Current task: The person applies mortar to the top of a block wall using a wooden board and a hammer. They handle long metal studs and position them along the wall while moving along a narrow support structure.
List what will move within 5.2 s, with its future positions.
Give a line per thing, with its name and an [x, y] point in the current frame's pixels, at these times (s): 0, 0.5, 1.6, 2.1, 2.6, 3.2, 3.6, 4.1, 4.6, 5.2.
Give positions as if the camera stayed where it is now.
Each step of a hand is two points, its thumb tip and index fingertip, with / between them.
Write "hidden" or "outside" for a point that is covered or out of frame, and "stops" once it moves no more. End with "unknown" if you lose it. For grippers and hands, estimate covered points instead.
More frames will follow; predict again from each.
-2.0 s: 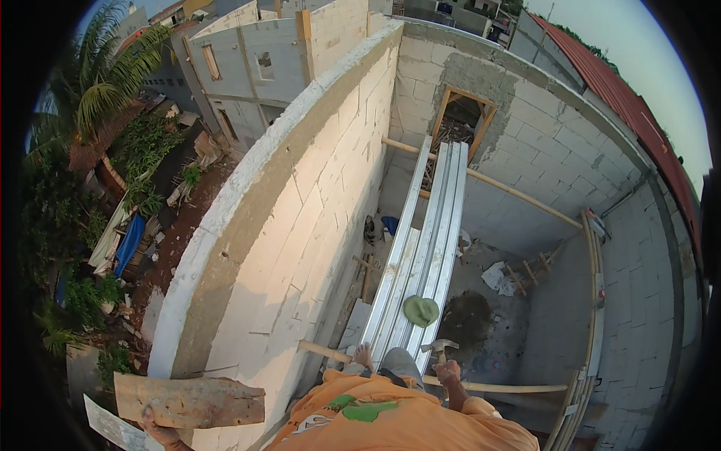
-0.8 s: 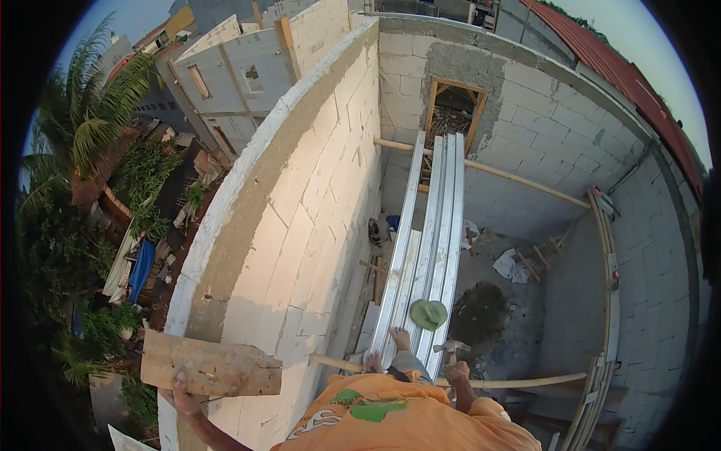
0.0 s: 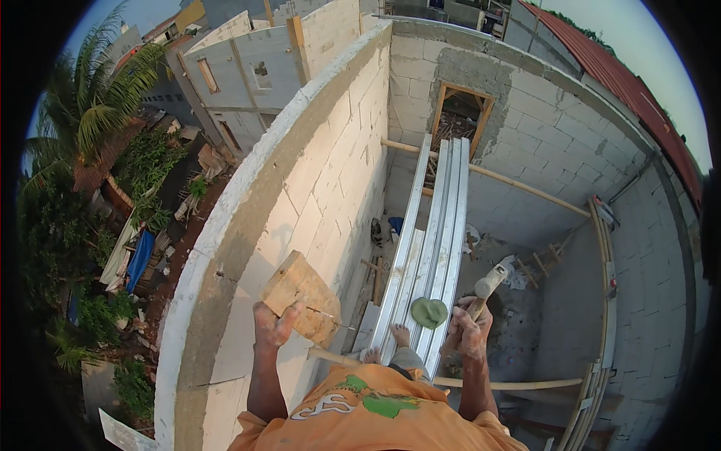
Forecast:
wooden board with nails: [304, 299] [351, 298] [374, 304] [371, 312] [414, 295] [447, 358] [462, 354] [467, 355] [470, 348] [481, 341]
claw hammer with wooden handle: [475, 307] [423, 303] [407, 287] [401, 280] [444, 274] [471, 338] [491, 339] [495, 336] [492, 333] [500, 344]
left hand: [294, 304]/[292, 294] [347, 315]/[346, 301] [331, 297]/[344, 281] [368, 296]/[369, 283] [306, 280]/[303, 271] [184, 225]/[181, 224] [190, 207]/[189, 220] [205, 198]/[200, 208] [202, 202]/[195, 211] [201, 203]/[195, 205]
right hand: [456, 308]/[459, 305] [407, 300]/[407, 289] [396, 278]/[392, 272] [384, 280]/[380, 277] [429, 271]/[429, 265] [465, 331]/[466, 333] [487, 329]/[486, 329] [490, 325]/[490, 326] [486, 323]/[486, 327] [491, 341]/[493, 349]

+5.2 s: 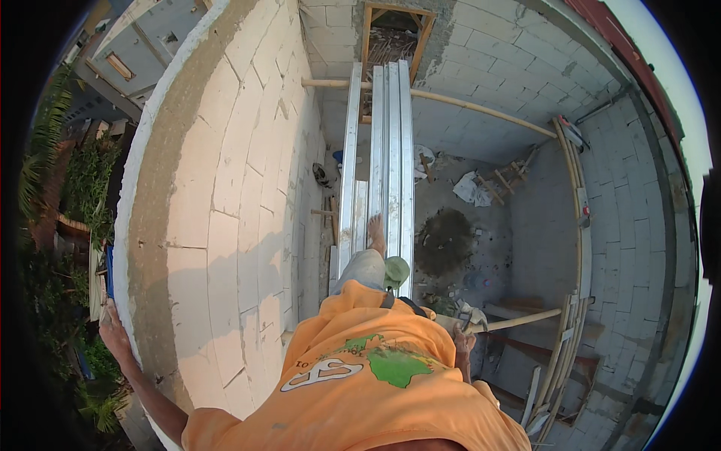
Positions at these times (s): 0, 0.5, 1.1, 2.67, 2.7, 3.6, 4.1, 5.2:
wooden board with nails: [446, 324] [454, 283] [469, 221] [447, 109] [447, 107] [457, 70] [455, 45] [447, 52]
claw hammer with wooden handle: [467, 326] [477, 265] [483, 195] [452, 95] [451, 93] [459, 57] [464, 36] [448, 48]
left hand: [109, 304]/[108, 302] [111, 315]/[115, 318] [120, 365]/[110, 342] [138, 114]/[131, 126] [138, 116]/[131, 129] [163, 54]/[151, 65] outside outside
right hand: [456, 325]/[460, 330] [467, 257]/[468, 262] [472, 190]/[475, 197] [446, 96]/[454, 101] [445, 94]/[453, 99] [452, 58]/[459, 63] [455, 33]/[459, 40] [443, 46]/[448, 52]

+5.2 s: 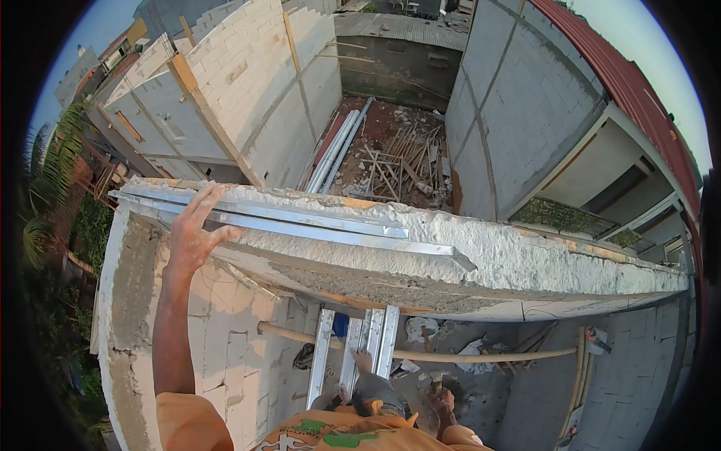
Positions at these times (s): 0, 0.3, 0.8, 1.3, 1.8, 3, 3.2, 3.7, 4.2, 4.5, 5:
wooden board with nails: [428, 406] [427, 393] [427, 383] hidden hidden [322, 366] [284, 370] [243, 374] [168, 385] [129, 390] [129, 388]
claw hammer with wooden handle: [437, 390] [439, 370] [432, 364] hidden hidden [315, 335] [278, 344] [228, 343] [217, 321] [196, 311] [187, 282]
left hand: [236, 235]/[220, 189] [231, 239]/[224, 198] [237, 238]/[227, 201] [238, 210]/[232, 198] [247, 202]/[242, 200] [284, 375]/[278, 365] [280, 373]/[265, 358] [232, 373]/[228, 365] [161, 392]/[160, 391] [112, 394]/[115, 394] [109, 385]/[112, 386]
right hand: [428, 391]/[435, 392] [431, 371]/[438, 372] [417, 366]/[425, 360] [352, 354]/[349, 347] [351, 353]/[350, 347] [303, 342]/[306, 336] [266, 351]/[270, 345] [224, 355]/[221, 347] [212, 334]/[213, 327] [191, 324]/[195, 319] [180, 297]/[189, 285]

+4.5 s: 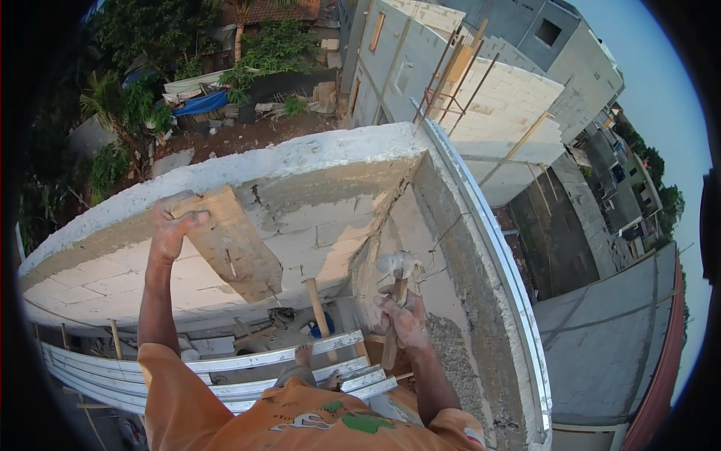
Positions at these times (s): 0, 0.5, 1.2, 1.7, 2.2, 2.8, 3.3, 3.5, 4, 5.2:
wooden board with nails: [231, 245] [216, 224] [211, 221] stops
claw hammer with wooden handle: [398, 298] [416, 271] [429, 215] [395, 244] [421, 211] [413, 195] [414, 196] [435, 181] [421, 209] [402, 215]
left hand: [202, 218]/[200, 217] [198, 192]/[197, 192] [201, 200]/[194, 200] [197, 209]/[191, 205] stops
right hand: [381, 299]/[382, 296] [397, 271]/[405, 269] [417, 213]/[422, 217] [383, 242]/[387, 250] [412, 195]/[422, 206] [400, 181]/[422, 189] [402, 184]/[422, 191] [414, 169]/[440, 179] [407, 193]/[428, 205] [390, 198]/[402, 215]

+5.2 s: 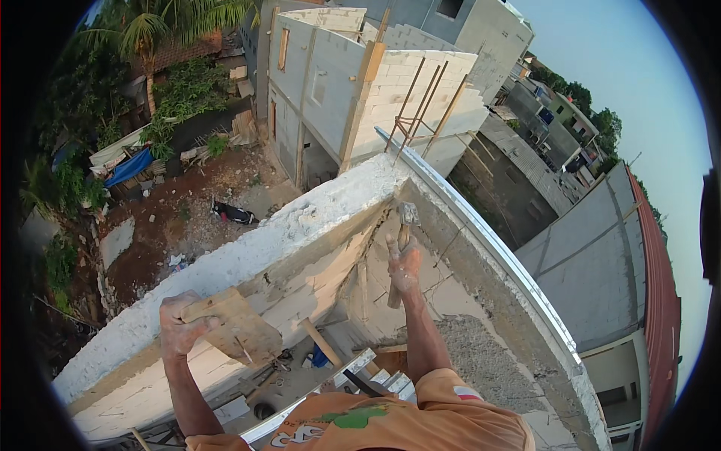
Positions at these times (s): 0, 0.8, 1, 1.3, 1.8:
claw hammer with wooden handle: [402, 245] [420, 216] [438, 202] [395, 249] [431, 219]
right hand: [388, 234]/[400, 244] [408, 205]/[419, 212] [417, 195]/[429, 195] [383, 242]/[389, 254] [415, 208]/[425, 207]

